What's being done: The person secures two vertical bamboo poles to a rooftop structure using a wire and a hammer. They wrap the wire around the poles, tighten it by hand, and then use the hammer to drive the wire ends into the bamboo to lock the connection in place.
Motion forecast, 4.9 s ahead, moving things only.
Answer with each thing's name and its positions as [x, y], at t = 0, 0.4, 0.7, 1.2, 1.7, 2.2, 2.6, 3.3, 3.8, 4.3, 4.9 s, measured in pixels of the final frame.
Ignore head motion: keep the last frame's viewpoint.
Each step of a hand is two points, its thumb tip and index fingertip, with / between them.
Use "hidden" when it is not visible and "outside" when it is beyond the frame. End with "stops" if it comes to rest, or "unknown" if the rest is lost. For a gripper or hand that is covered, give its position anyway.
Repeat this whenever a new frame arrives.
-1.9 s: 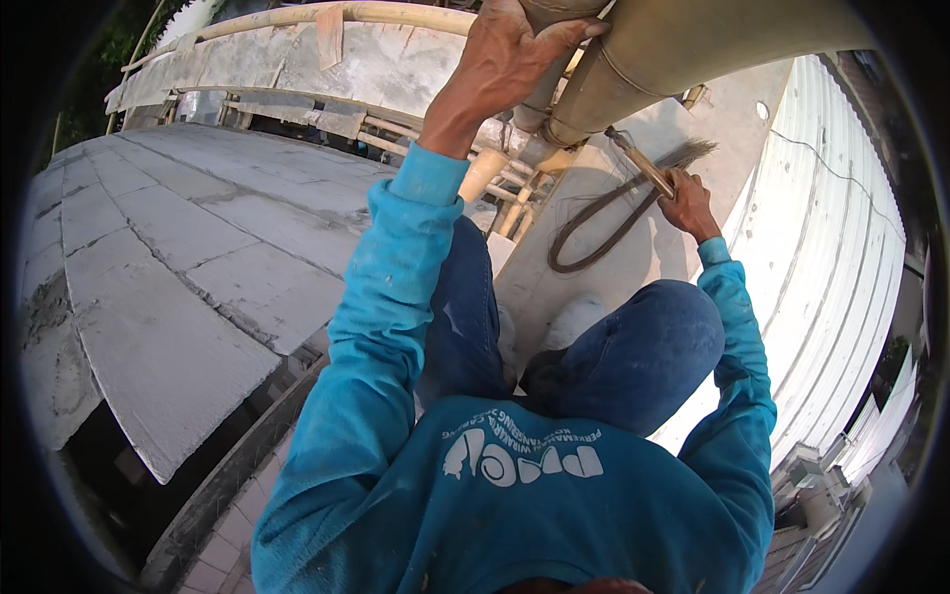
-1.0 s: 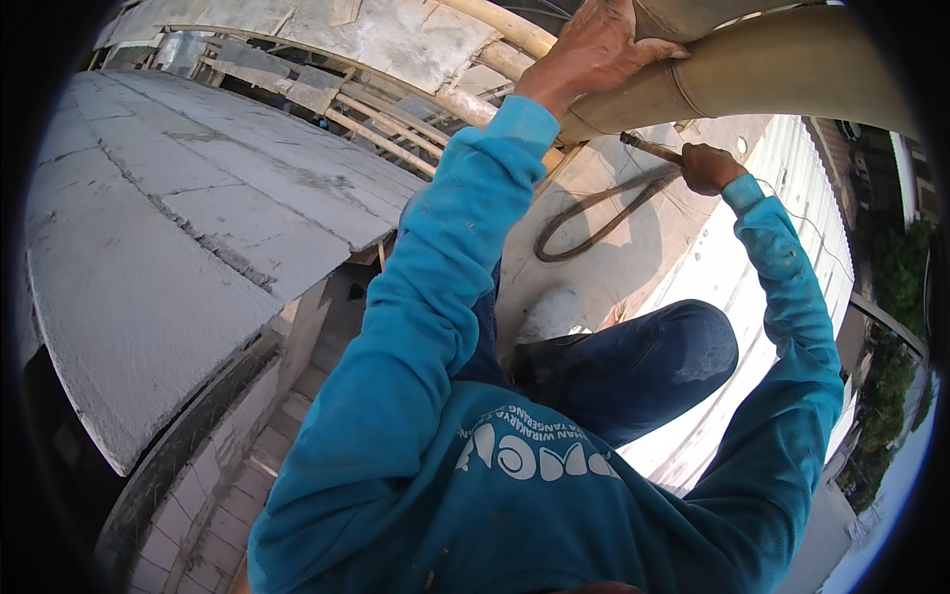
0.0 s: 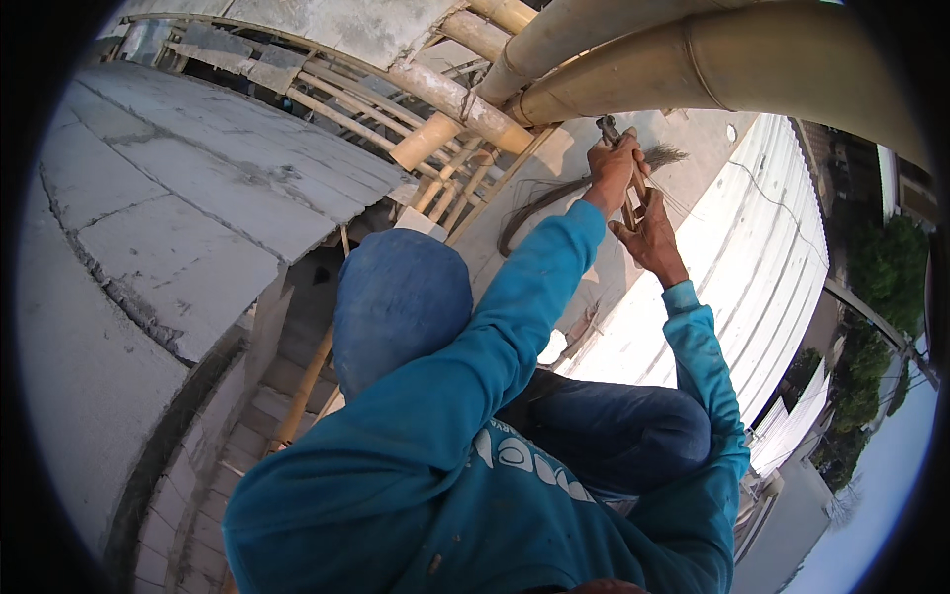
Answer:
long-handled metal pincers: [626, 166] [631, 176] [641, 164] [667, 142] [659, 154] [645, 172] [645, 169] [676, 137] [642, 166] [650, 170] [649, 168]
left hand: [635, 127]/[636, 142] [638, 124]/[638, 149] [640, 119]/[641, 136] [653, 109]/[656, 113] [652, 119]/[651, 124] [650, 124]/[648, 147] [647, 128]/[647, 146] [658, 109]/[662, 121] [649, 124]/[651, 150] stops
right hand: [616, 221]/[642, 194] [629, 222]/[625, 219] [646, 210]/[657, 205] [709, 174]/[706, 163] [678, 198]/[688, 183] [649, 223]/[673, 191] [651, 233]/[656, 229] [727, 190]/[738, 185] [671, 222]/[679, 218] [665, 223]/[682, 212] [654, 230]/[675, 210]

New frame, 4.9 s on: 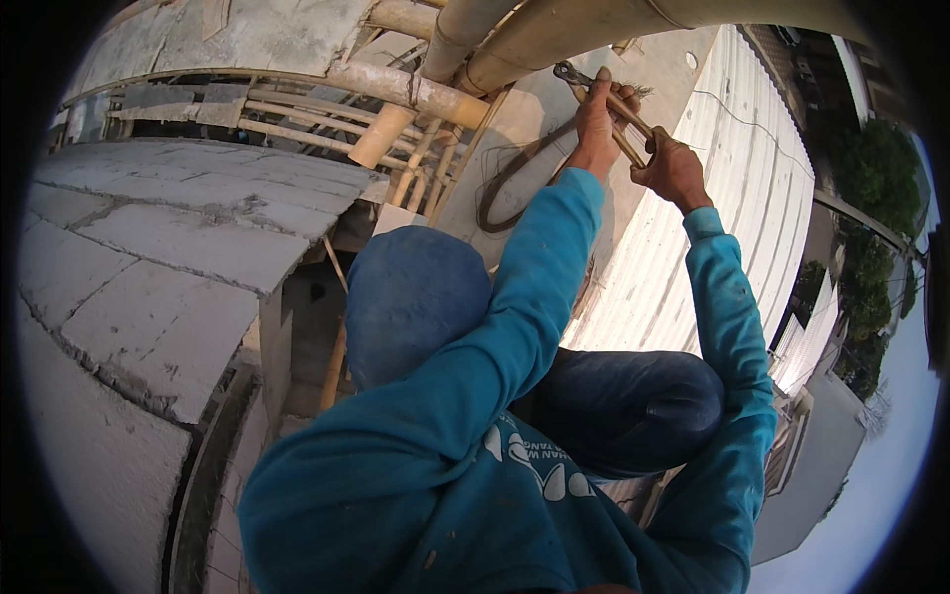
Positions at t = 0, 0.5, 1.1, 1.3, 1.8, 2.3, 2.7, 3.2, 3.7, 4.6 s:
long-handled metal pincers: [615, 110] [619, 105] [608, 106] [601, 118] [634, 190] [634, 203] [632, 186] [632, 200] [675, 216] [650, 217]
left hand: [603, 71]/[610, 85] [620, 77]/[604, 81] [600, 87]/[586, 91] [593, 98]/[588, 101] [524, 76]/[523, 88] [472, 40]/[476, 41] [472, 49]/[474, 50] [526, 163]/[507, 144] [572, 68]/[552, 76] [560, 72]/[544, 72]
right hand: [633, 172]/[651, 147] [646, 151]/[662, 129] [644, 157]/[660, 113] [626, 174]/[639, 130] [634, 257]/[629, 233] [620, 267]/[614, 246] [618, 249]/[616, 228] [597, 252]/[601, 238] [619, 250]/[623, 244] [607, 262]/[610, 250]

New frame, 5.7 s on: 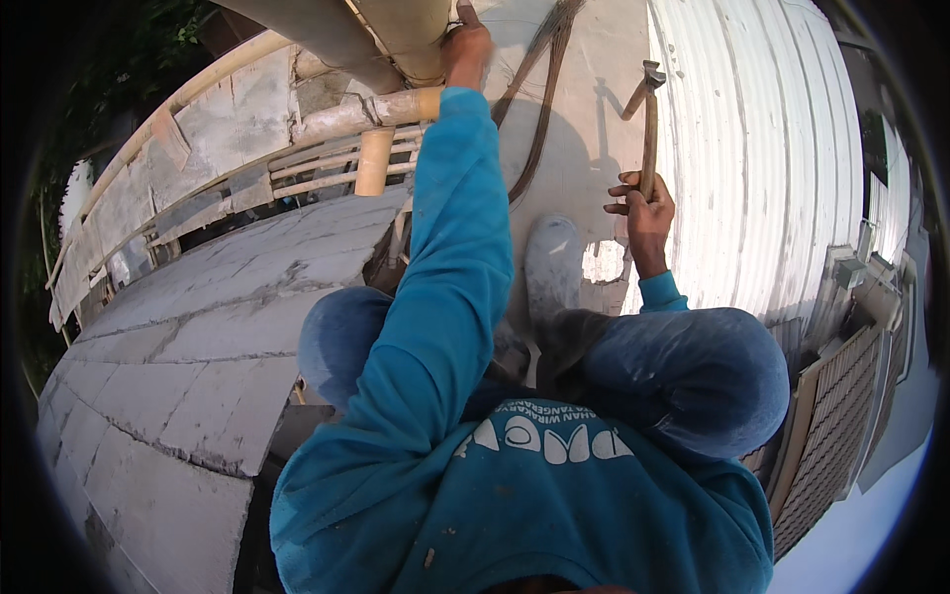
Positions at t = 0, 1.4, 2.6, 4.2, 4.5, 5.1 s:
long-handled metal pincers: [650, 119] [577, 137] [588, 161] stops
folded bundle of rusty tie wire: [540, 86] [519, 105] [581, 89] [551, 95] [550, 86] [551, 79]
left hand: [463, 4]/[454, 26] [487, 128]/[464, 131] [596, 82]/[586, 77] [581, 104]/[568, 91] [576, 103]/[565, 81] [559, 57]/[568, 77]
right hand: [631, 195]/[627, 180] [547, 178]/[557, 153] [607, 114]/[597, 101] [584, 125]/[584, 120] [614, 113]/[603, 111] [592, 109]/[578, 117]

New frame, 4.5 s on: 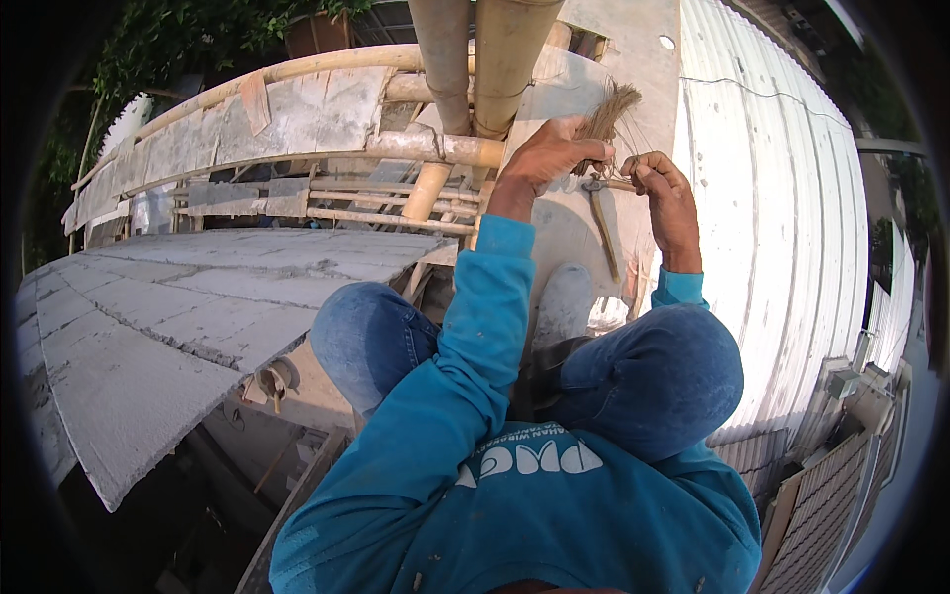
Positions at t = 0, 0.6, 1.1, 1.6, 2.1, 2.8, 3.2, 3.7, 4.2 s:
folded bundle of rusty tie wire: [597, 131] [599, 127] [578, 92] [603, 105] [609, 118] [577, 124] stops
thin strands of tie wire: [626, 151] [617, 146] [608, 139] [661, 191] [685, 240] [893, 268] hidden hidden hidden
left hand: [610, 153]/[605, 141] [604, 120]/[607, 139] [580, 90]/[590, 103] [592, 99]/[611, 112] [606, 120]/[617, 131] [565, 177]/[558, 180] [490, 97]/[464, 106] unknown
right hand: [636, 168]/[628, 168] [621, 158]/[610, 168] [624, 153]/[612, 176] [678, 246]/[660, 263] [725, 337]/[713, 346] unknown

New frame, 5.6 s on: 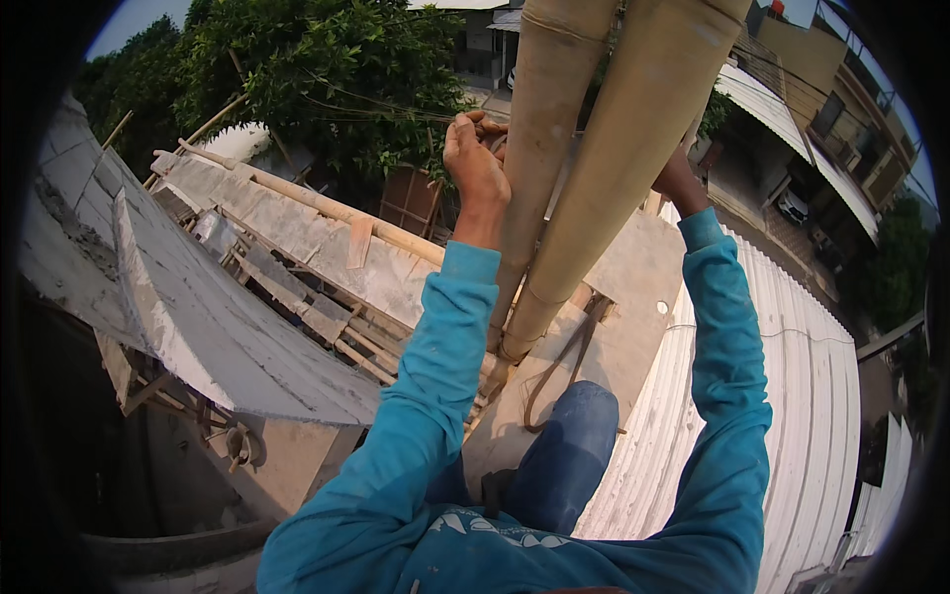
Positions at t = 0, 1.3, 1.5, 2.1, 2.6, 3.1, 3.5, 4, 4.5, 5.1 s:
thin strands of tie wire: [445, 119] [621, 186] [628, 188] [618, 169] [629, 185] [633, 189] [623, 207] [634, 179] [621, 182] [584, 222]
left hand: [457, 115]/[479, 115] [540, 158]/[516, 125] [567, 171]/[533, 128] [596, 191]/[564, 135] [619, 209]/[625, 162] [626, 208]/[636, 172] [631, 204]/[636, 174] [641, 199]/[645, 173] [642, 198]/[610, 142] [645, 198]/[521, 144]
right hand: [625, 151]/[622, 127] [639, 183]/[634, 165] [648, 195]/[644, 170] [657, 221]/[654, 189] [651, 214]/[658, 192] [636, 214]/[621, 230] [616, 217]/[603, 238] [723, 206]/[702, 171] [720, 192]/[708, 210] [691, 242]/[678, 278]

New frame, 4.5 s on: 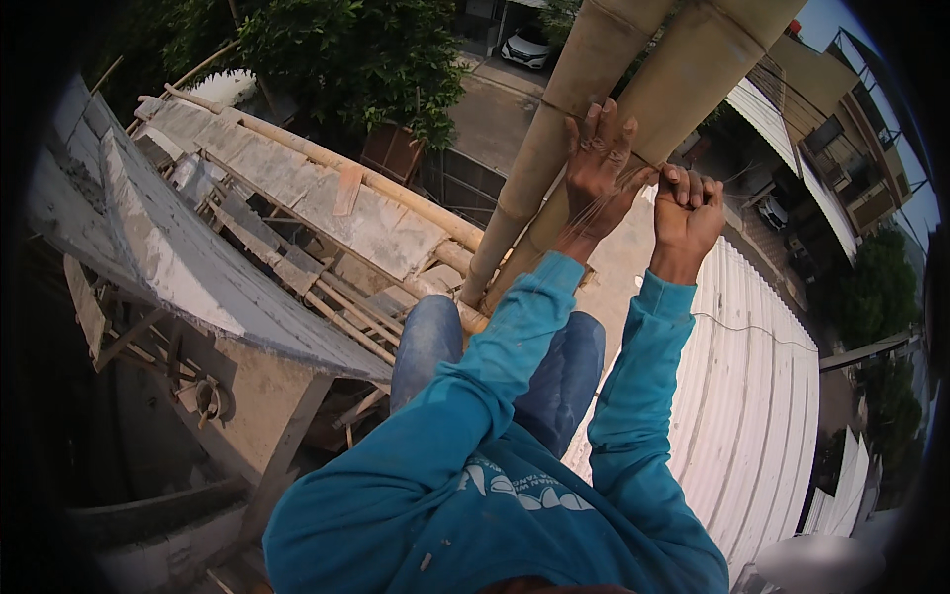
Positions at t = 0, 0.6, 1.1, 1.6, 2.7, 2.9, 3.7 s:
thin strands of tie wire: [635, 156] [604, 183] [619, 171] [625, 162] [632, 157] [632, 176] [650, 209]
left hand: [653, 172]/[636, 119] [655, 173]/[561, 106] [648, 172]/[551, 103] [635, 175]/[635, 123] [614, 171]/[630, 171] [625, 165]/[643, 163] [675, 165]/[685, 160]
right hand: [719, 181]/[708, 193] [694, 215]/[681, 242] [712, 200]/[696, 224] [692, 159]/[687, 172] [660, 132]/[636, 145] [641, 143]/[620, 147] [655, 195]/[612, 208]

